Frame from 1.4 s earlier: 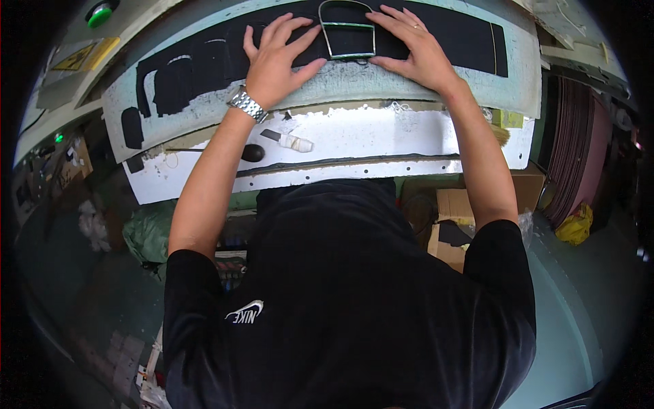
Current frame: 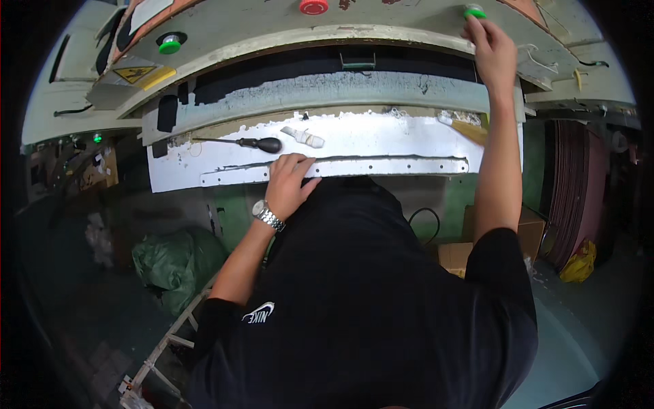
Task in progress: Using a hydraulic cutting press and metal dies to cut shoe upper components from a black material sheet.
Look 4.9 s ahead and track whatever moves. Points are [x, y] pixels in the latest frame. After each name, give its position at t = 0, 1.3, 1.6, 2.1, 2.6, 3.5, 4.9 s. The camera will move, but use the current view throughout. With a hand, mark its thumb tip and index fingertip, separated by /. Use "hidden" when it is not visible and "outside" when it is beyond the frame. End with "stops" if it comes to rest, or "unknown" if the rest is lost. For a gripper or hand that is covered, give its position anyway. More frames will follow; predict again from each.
green metal cutting die: [358, 58] [358, 58] [358, 58] [344, 76] [410, 78] [411, 79] [393, 83]
sliding press table with cutting board: [332, 112] [333, 96] [331, 117] [344, 148] stops
left hand: [315, 181]/[312, 163] [316, 166]/[310, 149] [316, 173]/[309, 161] [332, 119]/[333, 109] [368, 112]/[366, 81] [372, 106]/[373, 76] [370, 109]/[369, 85]
right hand: [469, 25]/[467, 29] [396, 162]/[406, 148] [396, 160]/[402, 141] [354, 103]/[347, 77] [412, 101]/[409, 70] [441, 105]/[437, 63] [407, 109]/[401, 77]

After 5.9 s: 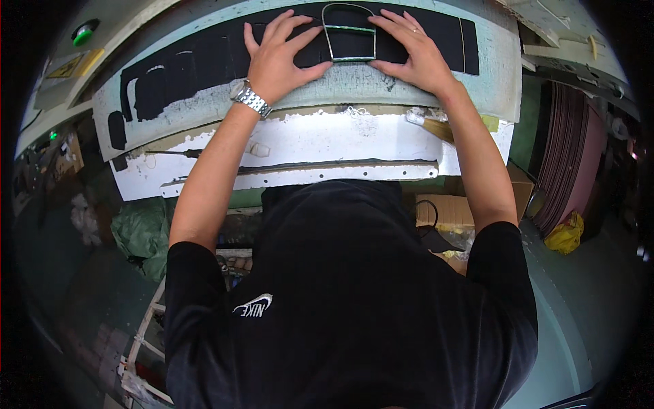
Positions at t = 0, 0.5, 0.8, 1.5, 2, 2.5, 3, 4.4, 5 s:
green metal cutting die: [349, 33] [344, 34] [350, 35] [338, 24] [361, 7] [361, 7] hidden [340, 30] [342, 35]
sliding press table with cutting board: [310, 102] [310, 102] [310, 102] [310, 102] [310, 102] [309, 47] [306, 38] [311, 109] [311, 109]
left hand: [325, 68]/[320, 32] [326, 72]/[319, 36] [328, 71]/[322, 35] [324, 69]/[318, 34] [323, 66]/[315, 30] [338, 139]/[332, 118] [340, 127]/[331, 106] [321, 76]/[321, 59] [318, 84]/[321, 65]
right hand: [375, 63]/[369, 20] [375, 66]/[370, 23] [377, 68]/[372, 21] [372, 64]/[367, 19] [384, 49]/[386, 7] outside [388, 131]/[399, 112] [352, 63]/[341, 29] [357, 55]/[346, 25]

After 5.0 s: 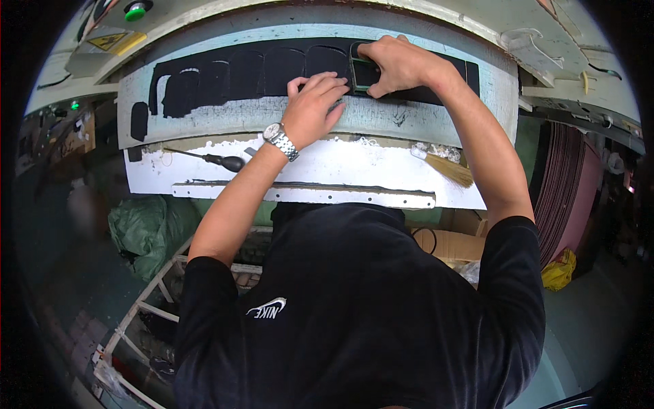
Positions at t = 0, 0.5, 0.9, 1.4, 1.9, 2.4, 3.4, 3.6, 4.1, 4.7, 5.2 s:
green metal cutting die: [369, 67] [372, 74] [437, 64] [436, 62] [429, 68] [416, 74] [418, 74] [420, 74] [419, 73] [423, 74] [426, 75]
right hand: [378, 87]/[372, 59] [381, 102]/[376, 67] [442, 89]/[439, 51] [454, 103]/[454, 50] [441, 96]/[445, 67] [429, 104]/[432, 70] [429, 104]/[433, 67] [432, 103]/[438, 64] unknown

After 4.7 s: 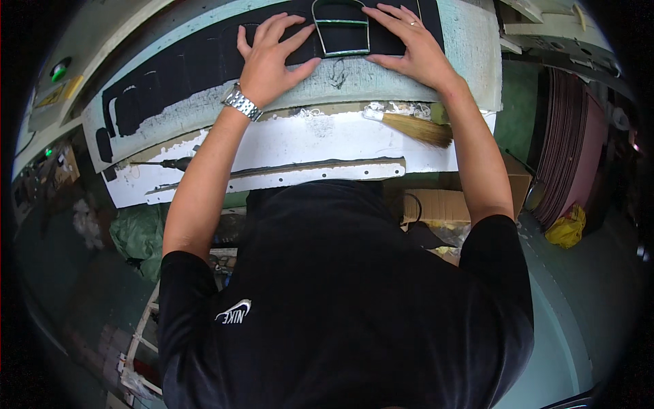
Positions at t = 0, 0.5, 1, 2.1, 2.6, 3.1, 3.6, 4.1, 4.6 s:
green metal cutting die: [341, 27] [344, 27] [334, 24] hidden hidden [291, 49] [313, 19] [397, 19] [398, 28]
sliding press table with cutting board: [296, 104] [296, 104] [296, 104] [276, 63] [277, 67] [301, 105] stops
left hand: [314, 64]/[313, 31] [319, 64]/[317, 32] [312, 65]/[309, 31] [301, 157]/[294, 140] [312, 161]/[297, 144] [321, 266]/[322, 196] [307, 273]/[311, 183] [350, 54]/[347, 22] [368, 60]/[367, 8]
right hand: [376, 60]/[367, 10] [374, 57]/[368, 12] [372, 56]/[365, 9] [351, 152]/[365, 139] [348, 158]/[366, 144] [354, 115]/[364, 91] [357, 43]/[342, 17] [407, 48]/[393, 10] [419, 60]/outside

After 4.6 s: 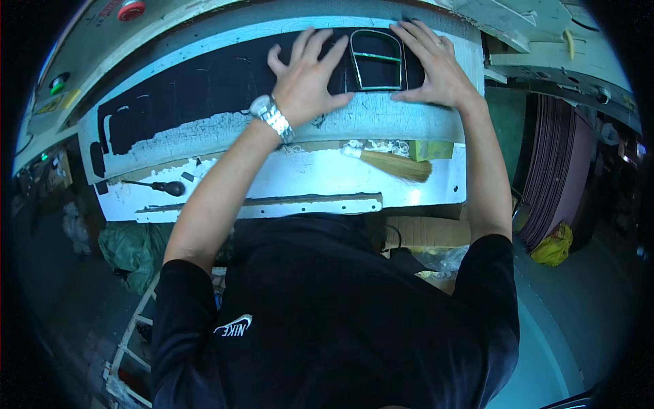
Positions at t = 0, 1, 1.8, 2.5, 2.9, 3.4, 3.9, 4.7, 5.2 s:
green metal cutting die: [376, 60] [374, 64] [371, 64] [372, 64] [371, 64] [370, 63] [372, 64] [363, 56] hidden
sliding press table with cutting board: [281, 140] [281, 140] [281, 140] [281, 140] [281, 140] [281, 140] [281, 140] [281, 140] [256, 89]
left hand: [345, 94]/[344, 41] [339, 100]/[341, 67] stops
right hand: [397, 92]/[394, 29] [386, 100]/[387, 56] [385, 102]/[387, 58] [391, 95]/[393, 54] [393, 98]/[396, 53] [394, 102]/[395, 52] [392, 97]/[394, 55] [388, 92]/[392, 47] outside

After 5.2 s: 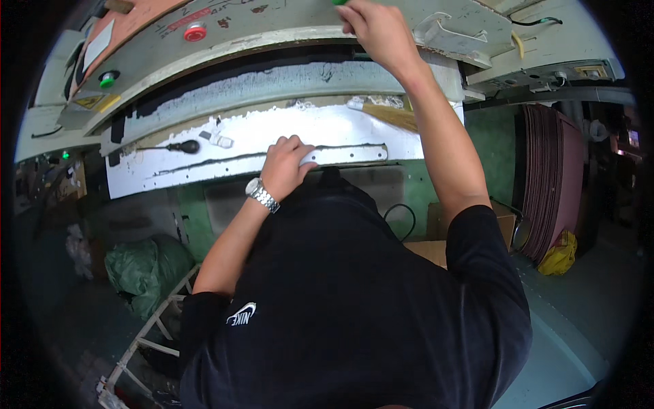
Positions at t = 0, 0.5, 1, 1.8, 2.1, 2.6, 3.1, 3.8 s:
green metal cutting die: hidden hidden hidden [367, 85] [366, 83] [369, 78] [421, 73] [433, 80]
sliding press table with cutting board: [281, 106] [283, 97] [283, 87] [288, 160] stops
long black material sheet: [250, 63] [250, 63] [250, 63] [250, 63] [250, 63] [250, 63] [250, 63] [269, 88]
left hand: [312, 165]/[313, 150] [314, 155]/[315, 141] [314, 149]/[314, 135] [344, 124]/[348, 107] stops
right hand: [341, 20]/[346, 16] [346, 152]/[357, 142] [340, 150]/[357, 137] [367, 107]/[361, 77] [374, 103]/[368, 82] [373, 99]/[369, 77] [418, 96]/[421, 70] [387, 82]/[383, 65]

